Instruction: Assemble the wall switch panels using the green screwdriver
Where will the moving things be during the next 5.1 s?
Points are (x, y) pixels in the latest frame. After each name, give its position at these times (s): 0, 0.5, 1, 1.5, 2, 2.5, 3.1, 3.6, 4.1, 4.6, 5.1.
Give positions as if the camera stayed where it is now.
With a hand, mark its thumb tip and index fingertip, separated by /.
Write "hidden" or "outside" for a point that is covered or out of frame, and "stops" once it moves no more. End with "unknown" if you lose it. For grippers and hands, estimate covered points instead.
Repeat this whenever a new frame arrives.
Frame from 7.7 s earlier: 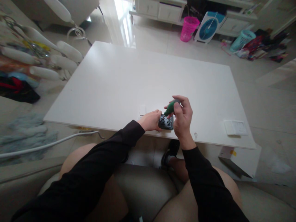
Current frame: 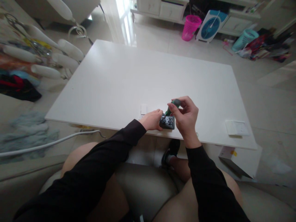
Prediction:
green screwdriver: (172, 107) (173, 107) (173, 107) (191, 104) (197, 106) (199, 108) (198, 111) (183, 109) stops
white switch rocker cover: (144, 110) (144, 110) (144, 110) (144, 110) hidden hidden (158, 106) (168, 106) (170, 108) stops
right hand: (167, 104)/(172, 105) (168, 102)/(174, 103) (168, 102)/(176, 106) (206, 90)/(202, 94) (214, 90)/(207, 95) (216, 92)/(208, 98) (212, 92)/(202, 98) (171, 110)/(173, 107) stops

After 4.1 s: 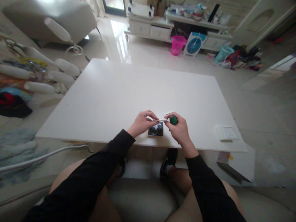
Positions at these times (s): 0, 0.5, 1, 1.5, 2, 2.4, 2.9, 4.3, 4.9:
right hand: (164, 121)/(165, 119) (164, 119)/(165, 117) (164, 119)/(164, 118) (163, 119)/(164, 118) (163, 120)/(164, 118) (163, 120)/(163, 118) (163, 120)/(163, 119) (161, 123)/(160, 115) (162, 128)/(161, 121)

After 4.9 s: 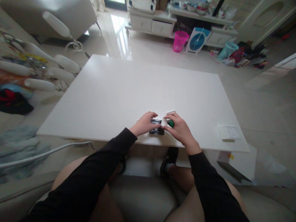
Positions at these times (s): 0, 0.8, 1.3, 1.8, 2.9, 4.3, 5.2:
green screwdriver: (171, 123) (165, 127) (165, 128) (165, 127) (165, 127) (164, 127) (167, 126)
white switch rocker cover: (164, 122) (159, 127) stops
left hand: (162, 125)/(159, 118) (155, 134)/(155, 125) (154, 134)/(155, 125) (154, 133)/(155, 125) (154, 134)/(155, 125) (154, 133)/(155, 126) (138, 133)/(141, 124)
right hand: (163, 126)/(162, 119) (160, 132)/(157, 125) (159, 132)/(156, 125) (159, 132)/(158, 126) (160, 133)/(158, 124) (160, 132)/(159, 124) (161, 130)/(161, 121)

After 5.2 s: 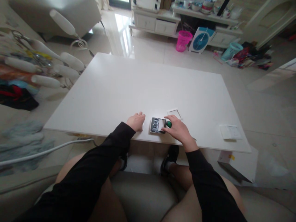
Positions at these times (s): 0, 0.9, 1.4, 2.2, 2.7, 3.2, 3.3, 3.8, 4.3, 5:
left hand: (141, 131)/(144, 122) (162, 125)/(163, 114) (166, 116)/(163, 114) (165, 117)/(163, 117) (164, 117)/(163, 116) (165, 116)/(162, 115) (165, 116)/(162, 115) (166, 116)/(162, 114) (166, 114)/(162, 114) (165, 113)/(164, 113)
right hand: (163, 128)/(163, 119) (166, 120)/(163, 114) (163, 118)/(164, 118) (160, 121)/(164, 124) (160, 121)/(165, 125) (162, 119)/(164, 121) (162, 119)/(164, 121) (160, 119)/(164, 121) (161, 117)/(166, 119) (162, 117)/(166, 119)

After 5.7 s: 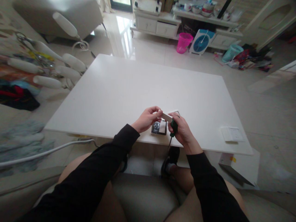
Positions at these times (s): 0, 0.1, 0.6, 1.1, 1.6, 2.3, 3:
green screwdriver: (174, 128) (175, 125) (177, 124) (179, 121) stops

